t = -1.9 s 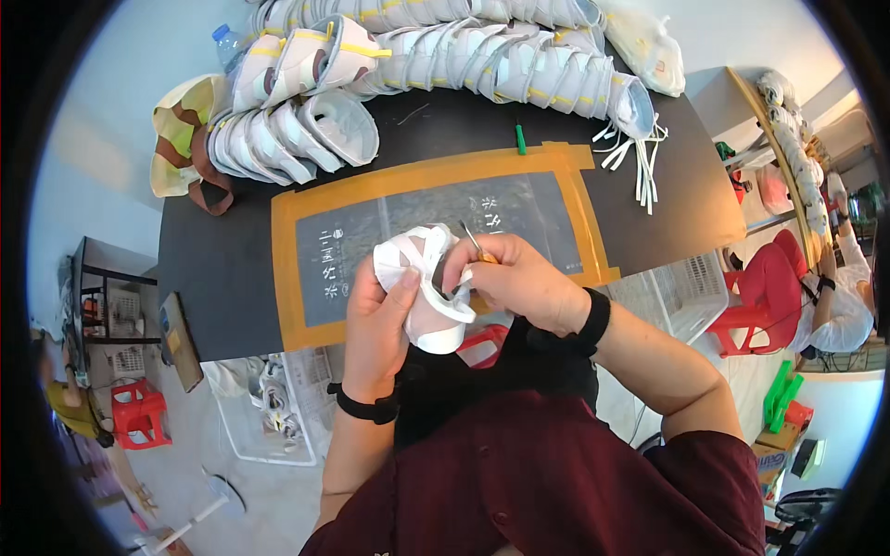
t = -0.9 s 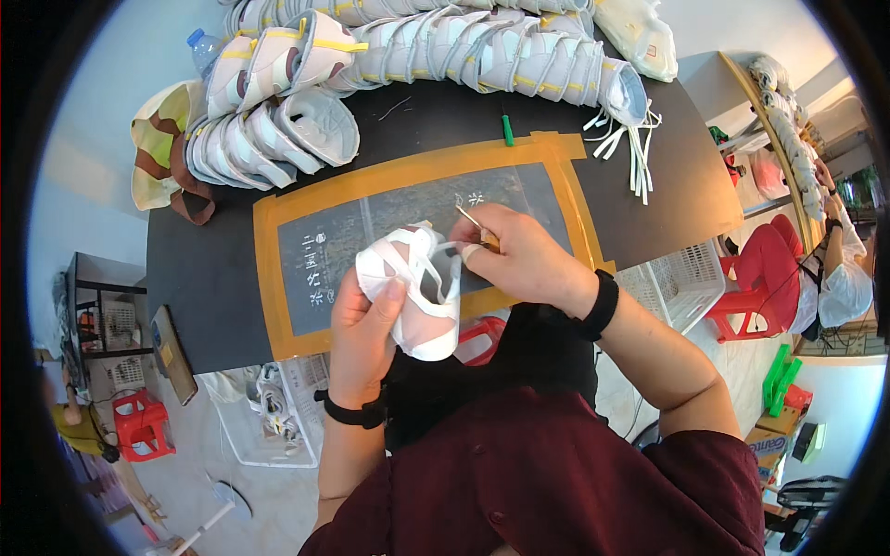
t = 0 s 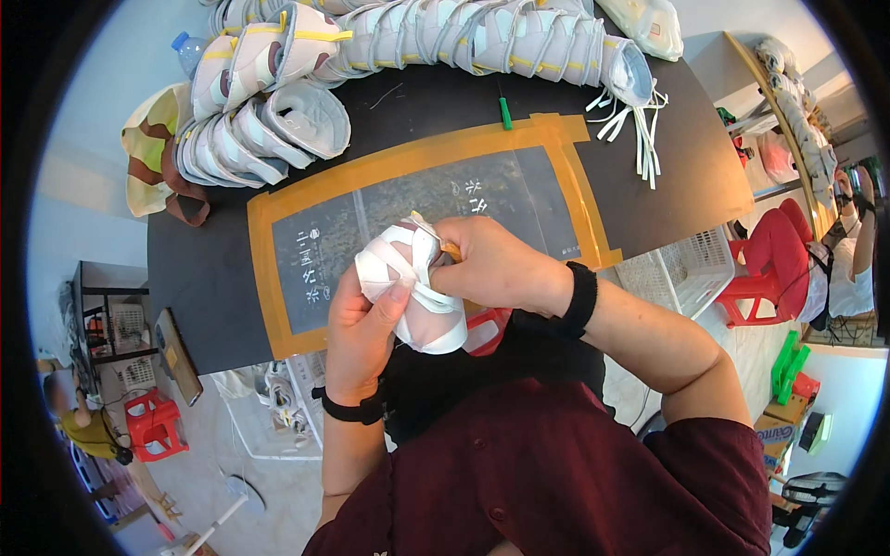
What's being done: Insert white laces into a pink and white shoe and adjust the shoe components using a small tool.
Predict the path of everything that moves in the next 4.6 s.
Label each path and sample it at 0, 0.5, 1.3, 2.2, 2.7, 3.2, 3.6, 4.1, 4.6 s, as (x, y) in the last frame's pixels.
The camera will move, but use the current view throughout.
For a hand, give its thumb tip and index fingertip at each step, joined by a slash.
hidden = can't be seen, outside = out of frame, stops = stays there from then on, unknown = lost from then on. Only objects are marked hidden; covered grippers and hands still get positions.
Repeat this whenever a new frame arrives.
pink and white shoe upper: (410, 282) (411, 283) (398, 294) (415, 269) (409, 273) (416, 288) (413, 294) (400, 232) (397, 246)
wooden-handled awl: (446, 246) (438, 252) (491, 292) (482, 275) (489, 269) (484, 270) (469, 272) (481, 234) (479, 242)
white shoelace: (423, 284) (425, 286) (418, 299) (454, 260) (439, 259) (433, 282) (446, 273) (426, 212) (422, 223)
left hand: (399, 288)/(393, 245) (397, 294)/(392, 248) (376, 289)/(380, 251) (426, 280)/(422, 256) (403, 274)/(402, 239) (397, 286)/(398, 245) (392, 282)/(401, 247) (376, 294)/(378, 277) (411, 293)/(412, 271)
right hand: (429, 276)/(423, 266) (430, 270)/(427, 251) (448, 308)/(446, 298) (438, 294)/(455, 292) (444, 287)/(448, 280) (445, 304)/(438, 277) (435, 304)/(423, 284) (439, 252)/(439, 251) (430, 255)/(428, 252)

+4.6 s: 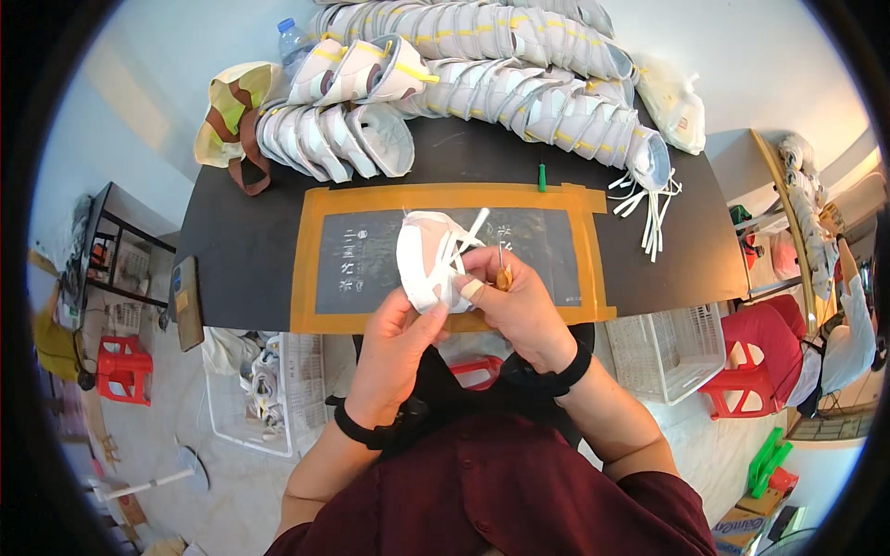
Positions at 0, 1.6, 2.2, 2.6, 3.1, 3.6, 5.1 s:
pink and white shoe upper: (435, 260) (445, 271) (431, 262) (425, 245) stops
wooden-handled awl: (502, 272) (512, 293) (517, 303) (482, 302) (469, 301) (472, 292) (445, 262)
white shoelace: (460, 246) (483, 276) (473, 266) (463, 252) (457, 253) (461, 259) (426, 241)
left hand: (437, 301)/(441, 285) (459, 310)/(457, 283) (449, 298)/(447, 273) (437, 275)/(435, 260) (436, 276)/(431, 260) (437, 279)/(433, 259) (417, 266)/(413, 257)
right hand: (461, 273)/(459, 271) (474, 289)/(479, 291) (515, 290)/(503, 304) (486, 315)/(472, 316) (477, 327)/(461, 282) (484, 311)/(469, 277) (457, 276)/(455, 277)

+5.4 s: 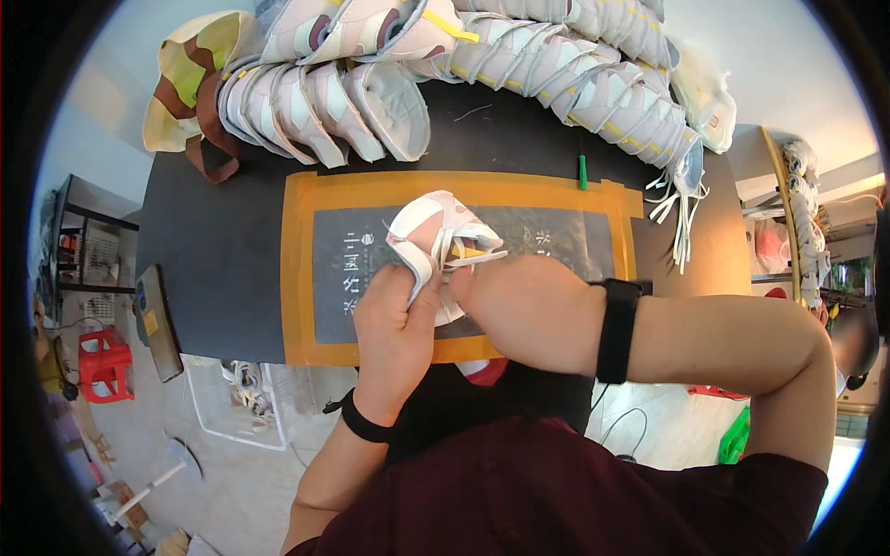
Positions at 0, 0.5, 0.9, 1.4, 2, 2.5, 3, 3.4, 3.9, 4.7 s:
wooden-handled awl: hidden hidden hidden (452, 278) (471, 289) (480, 292) (494, 298) (486, 272) stops
white shoelace: (460, 259) (448, 250) (442, 249) (439, 247) (446, 254) (461, 256) (465, 270) (479, 252) stops
left hand: (434, 280)/(430, 271) (433, 273)/(428, 269) (432, 275)/(424, 274) (423, 261)/(420, 271) (414, 262)/(418, 254) (422, 265)/(425, 254) (432, 279)/(434, 260) (450, 295)/(453, 284) (450, 297)/(454, 284) (459, 306)/(457, 275)
right hand: (480, 306)/(479, 301) (464, 298)/(463, 286) (464, 306)/(457, 289) (458, 293)/(455, 284) (478, 300)/(470, 292) (489, 309)/(477, 291) (490, 314)/(488, 289) (486, 291)/(480, 273) stops

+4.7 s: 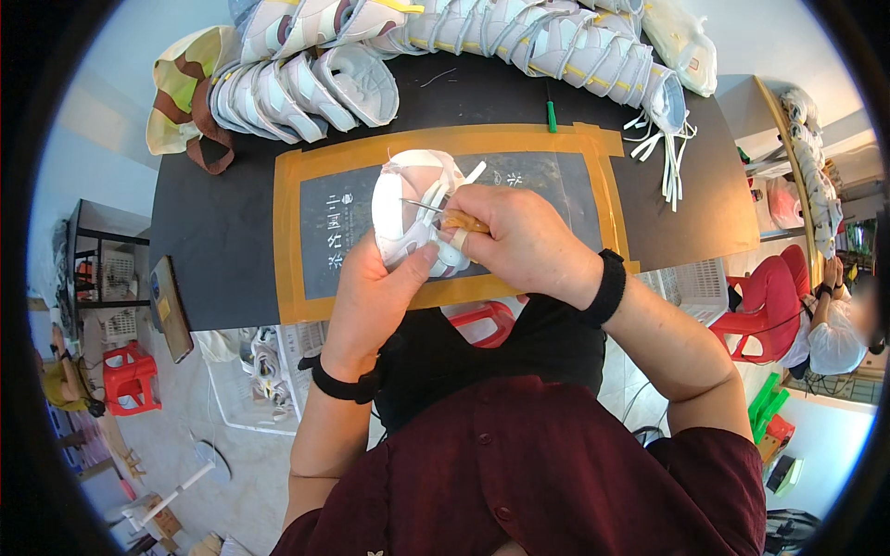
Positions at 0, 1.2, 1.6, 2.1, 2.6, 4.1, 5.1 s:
pink and white shoe upper: (419, 211) (422, 212) (425, 208) (431, 208) (423, 200) (496, 331) (500, 321)
wooden-handled awl: (455, 218) (476, 255) (457, 238) (444, 223) hidden (514, 284) (517, 225)
white shoelace: (446, 196) (456, 213) (456, 216) (435, 205) (428, 200) (484, 320) (481, 288)
left hand: (433, 251)/(431, 224) (433, 246)/(432, 216) (424, 242)/(420, 235) (424, 236)/(419, 231) (417, 232)/(410, 237) (451, 331)/(477, 323) (449, 338)/(473, 334)
right hand: (459, 236)/(450, 220) (490, 268)/(479, 254) (481, 251)/(469, 244) (457, 246)/(456, 246) (444, 251)/(449, 245) (514, 316)/(497, 298) (505, 253)/(491, 249)

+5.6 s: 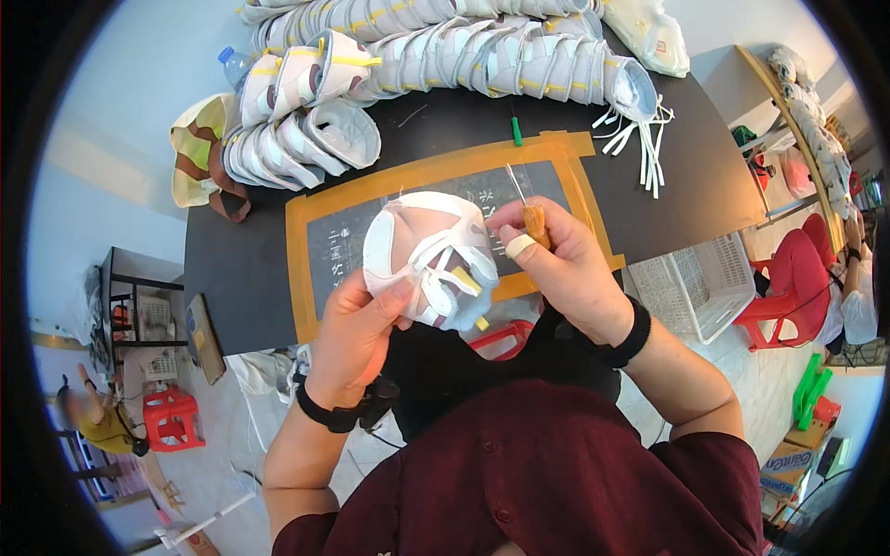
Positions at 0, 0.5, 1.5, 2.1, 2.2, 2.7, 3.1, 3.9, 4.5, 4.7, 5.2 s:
pink and white shoe upper: (430, 260) (449, 281) (463, 291) (477, 343) (477, 359) (472, 373) (468, 352) (471, 341) (469, 321) (467, 325) (466, 337)
wooden-handled awl: (531, 215) (529, 229) (495, 302) (501, 359) (502, 373) (512, 376) (542, 294) (540, 306) (545, 297) (541, 297) (531, 295)
white shoelace: (439, 261) (458, 273) (485, 278) (487, 332) (487, 350) (488, 365) (494, 342) (473, 348) (464, 329) (468, 331) (464, 338)
left hand: (398, 281)/(406, 265) (413, 287)/(426, 265) (440, 295)/(453, 287) (476, 374)/(481, 354) (479, 388)/(485, 369) (482, 406)/(495, 383) (464, 388)/(475, 360) (433, 337)/(449, 301) (413, 322)/(412, 303) (419, 323)/(421, 307) (434, 317)/(434, 309)
right hand: (500, 240)/(491, 228) (497, 253)/(493, 234) (488, 318)/(489, 298) (507, 375)/(503, 353) (506, 391)/(501, 366) (512, 401)/(504, 383) (515, 324)/(509, 304) (517, 340)/(500, 322) (538, 303)/(491, 313) (518, 279)/(468, 316) (494, 342)/(453, 324)

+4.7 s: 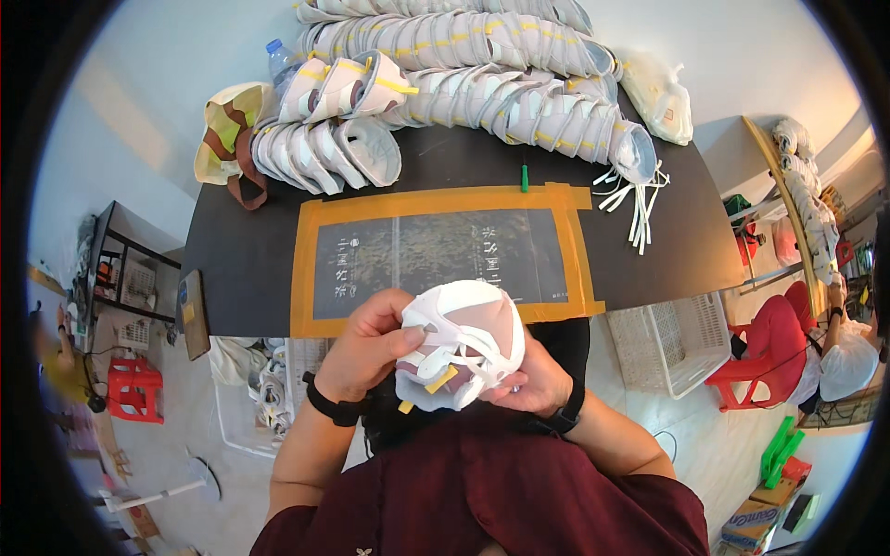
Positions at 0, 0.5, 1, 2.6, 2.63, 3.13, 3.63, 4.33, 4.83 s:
pink and white shoe upper: (459, 343) (456, 354) (428, 351) (420, 316) (420, 314) (427, 320) (429, 303) (430, 319) (435, 344)
wooden-handled awl: (529, 326) (520, 324) (511, 322) (473, 415) (474, 413) (482, 422) (448, 395) (472, 361) (475, 364)
white shoelace: (459, 349) (453, 355) (446, 353) (442, 342) (442, 342) (458, 355) (446, 327) (445, 349) (443, 364)
left hand: (416, 334)/(420, 320) (430, 331)/(431, 324) (407, 315)/(404, 319) (416, 369)/(409, 342) (415, 368)/(409, 342) (418, 375)/(413, 344) (419, 339)/(419, 299) (419, 337)/(426, 306) (424, 338)/(439, 310)
right hand: (510, 309)/(460, 336) (481, 362)/(444, 341) (494, 336)/(475, 329) (467, 376)/(447, 364) (467, 378)/(447, 366) (468, 381)/(455, 374) (457, 378)/(433, 354) (462, 369)/(454, 347) (468, 382)/(447, 357)

